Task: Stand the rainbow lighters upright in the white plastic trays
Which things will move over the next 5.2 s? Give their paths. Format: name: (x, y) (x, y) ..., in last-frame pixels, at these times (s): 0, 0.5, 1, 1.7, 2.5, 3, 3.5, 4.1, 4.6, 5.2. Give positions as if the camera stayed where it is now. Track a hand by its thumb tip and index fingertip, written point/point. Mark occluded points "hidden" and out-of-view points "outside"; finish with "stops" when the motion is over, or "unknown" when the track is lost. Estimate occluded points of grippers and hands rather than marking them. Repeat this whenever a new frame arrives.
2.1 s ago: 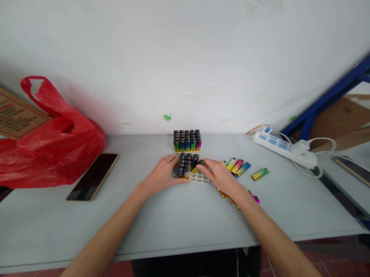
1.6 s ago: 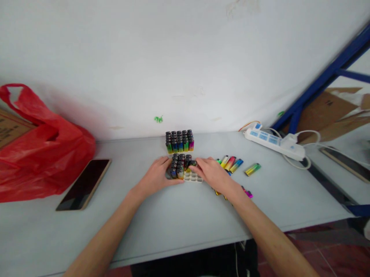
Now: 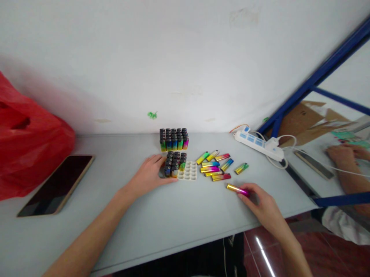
magenta and gold lighter: (238, 190) (212, 148) (203, 160) (198, 157) (187, 166) (186, 166) (182, 165) stops
red and gold lighter: (223, 157) (223, 157) (223, 157) (223, 157) (223, 157) (223, 157) (223, 157) (224, 155) (231, 149) (211, 160)
right hand: (240, 194)/(240, 189) (209, 140)/(205, 145) (194, 156)/(203, 167) (191, 156)/(196, 163) (184, 169)/(184, 169) (183, 169)/(187, 171) (223, 151)/(227, 149) (223, 159)/(222, 157) (219, 140)/(217, 143) (201, 147)/(205, 167)

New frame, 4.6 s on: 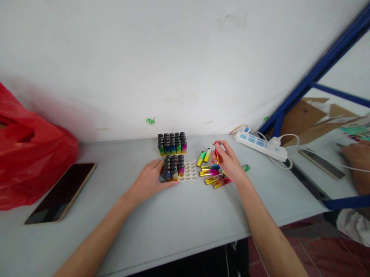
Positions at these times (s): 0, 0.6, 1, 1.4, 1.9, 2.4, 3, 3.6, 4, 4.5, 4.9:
red and gold lighter: (218, 155) (202, 164) (198, 169) (198, 167) (194, 165) (185, 173) (184, 174) (176, 177) stops
right hand: (216, 143)/(215, 145) (199, 150)/(204, 171) (194, 161)/(198, 174) (194, 157)/(199, 174) (192, 157)/(191, 169) (183, 174)/(185, 178) (181, 177)/(181, 177) (208, 150)/(206, 147) (208, 153)/(210, 154) (211, 156)/(209, 146) (204, 151)/(204, 150)

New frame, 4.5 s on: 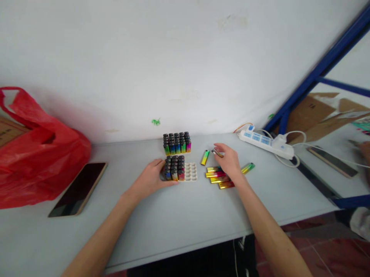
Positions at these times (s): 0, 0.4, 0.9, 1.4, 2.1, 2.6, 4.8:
silver and gold lighter: (217, 153) (211, 155) (207, 160) (207, 160) (201, 160) (190, 162) (187, 161)
right hand: (215, 155)/(212, 145) (208, 150)/(208, 149) (201, 155)/(210, 166) (198, 156)/(209, 168) (195, 159)/(197, 165) (190, 162)/(191, 166) (197, 158)/(205, 167)

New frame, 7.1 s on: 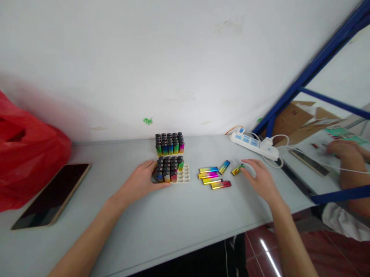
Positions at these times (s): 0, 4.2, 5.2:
green and gold lighter: (238, 169) (181, 170) (181, 170)
blue and gold lighter: (224, 167) (226, 160) (202, 167)
right hand: (242, 168)/(240, 162) (219, 156)/(221, 155) (194, 166)/(202, 174)

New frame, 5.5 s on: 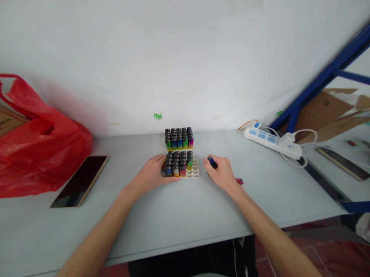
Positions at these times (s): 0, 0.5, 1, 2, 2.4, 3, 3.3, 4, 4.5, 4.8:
blue and gold lighter: (212, 162) (208, 161) (192, 167) (190, 168) (190, 168) (190, 168) (190, 168) (190, 168) (190, 168) hidden
light blue and gold lighter: (220, 166) (220, 166) (220, 166) (217, 166) (219, 152) (204, 159) (205, 160) (204, 162) (204, 169) (191, 173)
right hand: (203, 160)/(212, 170) (200, 158)/(204, 164) (190, 168)/(196, 172) (225, 166)/(222, 163) (223, 151)/(224, 148) (191, 155)/(204, 165) (195, 158)/(205, 167) (194, 159)/(203, 168) (192, 171)/(193, 171) (188, 176)/(189, 173)

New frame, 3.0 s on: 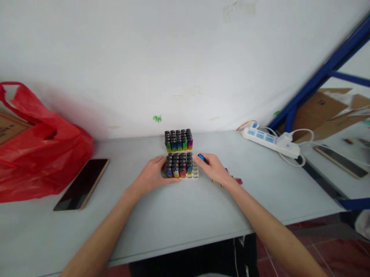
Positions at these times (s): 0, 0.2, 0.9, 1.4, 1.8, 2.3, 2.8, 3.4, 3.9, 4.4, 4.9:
light blue and gold lighter: (203, 159) (205, 160) (204, 162) (203, 170) (191, 174) (192, 175) (189, 172) stops
red and gold lighter: (235, 182) (235, 182) (235, 182) hidden hidden hidden hidden (232, 184) (241, 174) (207, 154) (210, 158)
right hand: (191, 156)/(203, 166) (195, 159)/(205, 167) (194, 160)/(203, 168) (192, 171)/(193, 172) (188, 176)/(189, 174) (187, 180)/(190, 176) (189, 170)/(203, 176) (236, 184)/(234, 178) (243, 172)/(243, 170) (203, 143)/(207, 157) (203, 147)/(211, 163)

